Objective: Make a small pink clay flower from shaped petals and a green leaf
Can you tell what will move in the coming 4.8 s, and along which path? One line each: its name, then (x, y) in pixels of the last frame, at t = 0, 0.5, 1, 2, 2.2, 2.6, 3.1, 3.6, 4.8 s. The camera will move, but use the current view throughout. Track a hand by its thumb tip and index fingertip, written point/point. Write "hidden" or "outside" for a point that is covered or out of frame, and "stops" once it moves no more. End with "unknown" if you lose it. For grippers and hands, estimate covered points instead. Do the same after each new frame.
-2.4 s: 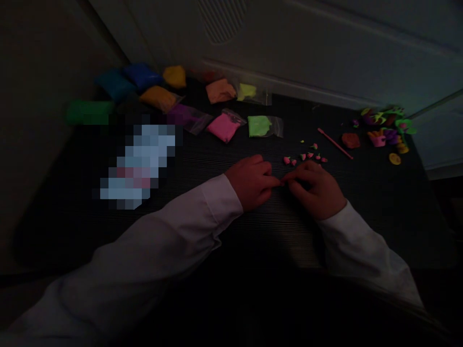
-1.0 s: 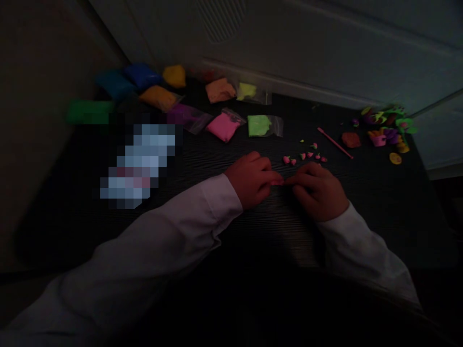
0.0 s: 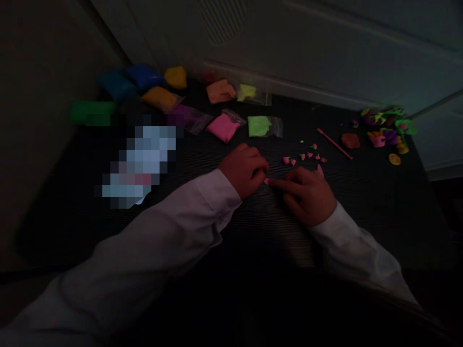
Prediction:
left hand: (264, 171)/(268, 171) (263, 168)/(266, 168) (263, 168)/(267, 168) (265, 171)/(270, 170) (267, 173)/(271, 171) (269, 183)/(277, 180) (266, 182)/(278, 180) (266, 180)/(273, 185) (264, 180)/(274, 182)
right hand: (286, 194)/(270, 180) (276, 199)/(264, 183) (277, 198)/(266, 182) (287, 194)/(274, 181) (289, 189)/(280, 178) (293, 184)/(287, 181) (293, 185)/(286, 181) (281, 202)/(268, 191) (282, 200)/(271, 189)

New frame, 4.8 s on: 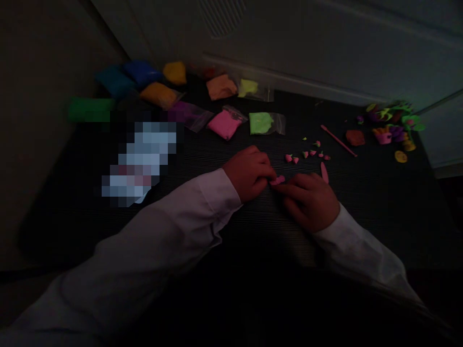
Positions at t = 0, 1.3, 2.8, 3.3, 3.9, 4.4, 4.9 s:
right hand: (285, 199)/(273, 187) (286, 197)/(274, 187) (283, 191)/(280, 186) (284, 192)/(280, 186) (285, 189)/(279, 181) stops

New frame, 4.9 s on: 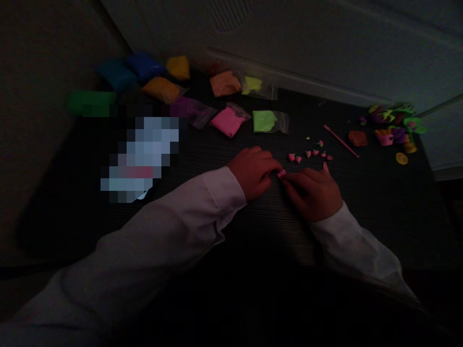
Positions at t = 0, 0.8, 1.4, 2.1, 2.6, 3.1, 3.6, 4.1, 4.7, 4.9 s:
small piece of joined pink clay petals: (281, 173) (281, 172) (281, 172) (295, 168) stops
left hand: (269, 177)/(281, 172) (270, 174)/(283, 169) (270, 175)/(282, 169) (293, 175)/(294, 170) (292, 176)/(293, 171) (293, 175)/(293, 172) (295, 173)/(295, 167) (296, 173)/(294, 168) stops
right hand: (287, 185)/(283, 177) (285, 182)/(283, 176) (285, 181)/(283, 174) (299, 181)/(299, 171) (297, 179)/(298, 165) (296, 179)/(295, 172) stops

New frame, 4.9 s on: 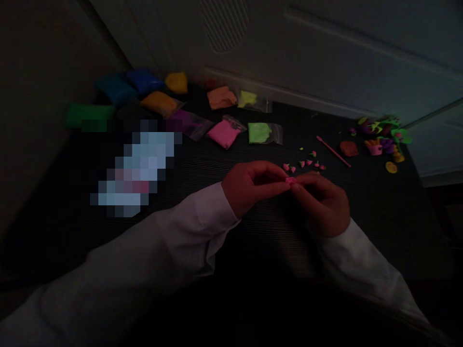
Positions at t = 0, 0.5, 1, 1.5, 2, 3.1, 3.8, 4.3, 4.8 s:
small piece of joined pink clay petals: (290, 180) (289, 179) (291, 183) (293, 188) (295, 190) (294, 187) (290, 187) (287, 185) (282, 186)
left hand: (291, 187)/(289, 180) (291, 185)/(288, 179) (293, 190)/(288, 182) (293, 195)/(290, 188) (293, 201)/(292, 184) (291, 194)/(291, 185) (288, 193)/(290, 187) (291, 199)/(292, 170) (286, 192)/(289, 172)

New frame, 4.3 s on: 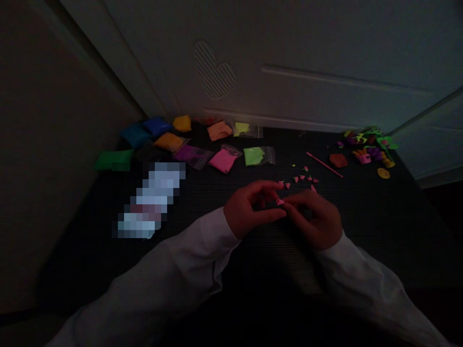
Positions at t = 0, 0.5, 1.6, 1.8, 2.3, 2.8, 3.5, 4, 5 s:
left hand: (284, 215)/(283, 188) (280, 209)/(281, 190) (279, 208)/(281, 187) (279, 204)/(281, 190) (279, 206)/(281, 190) stops

